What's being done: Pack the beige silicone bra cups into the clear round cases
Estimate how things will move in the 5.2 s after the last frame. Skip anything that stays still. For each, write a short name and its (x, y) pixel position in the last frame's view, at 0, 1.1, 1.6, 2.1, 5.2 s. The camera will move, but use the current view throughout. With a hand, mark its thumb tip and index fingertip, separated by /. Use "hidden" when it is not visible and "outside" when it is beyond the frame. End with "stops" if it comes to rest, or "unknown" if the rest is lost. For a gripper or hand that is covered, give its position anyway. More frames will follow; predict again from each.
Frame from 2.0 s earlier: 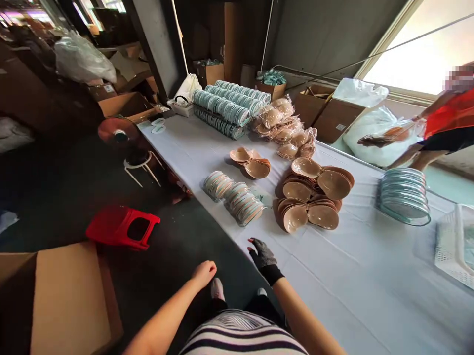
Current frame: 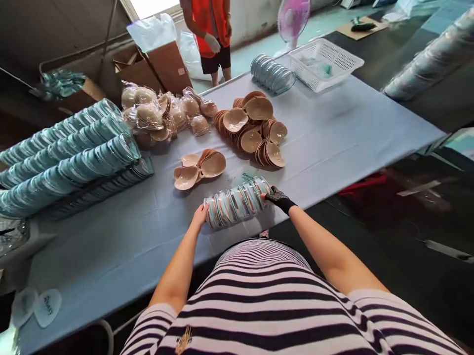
stack of filled clear round cases: (236, 204) (347, 182) (354, 165) (349, 180) (345, 179)
right hand: (262, 193)/(265, 186) (351, 143)/(350, 148) (355, 149)/(352, 146) (358, 148)/(353, 155) unknown

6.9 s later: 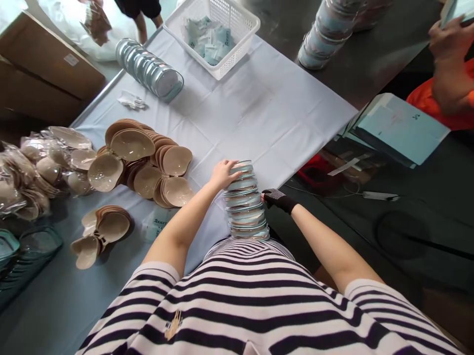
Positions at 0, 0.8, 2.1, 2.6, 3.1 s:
right hand: (259, 197)/(262, 201) (253, 197)/(256, 203) (251, 202)/(259, 205) (247, 206)/(249, 210) (246, 195)/(245, 198)

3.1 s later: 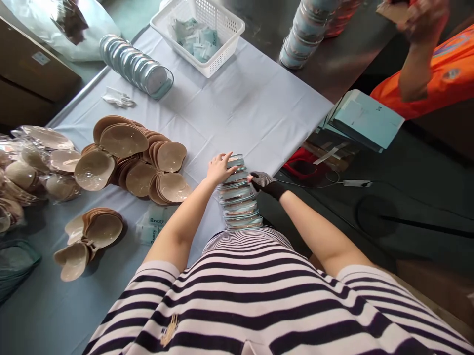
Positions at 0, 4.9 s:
stack of filled clear round cases: (238, 193) (236, 171)
left hand: (236, 166)/(232, 152) (216, 197)/(203, 197)
right hand: (244, 184)/(243, 187) (287, 172)/(282, 172)

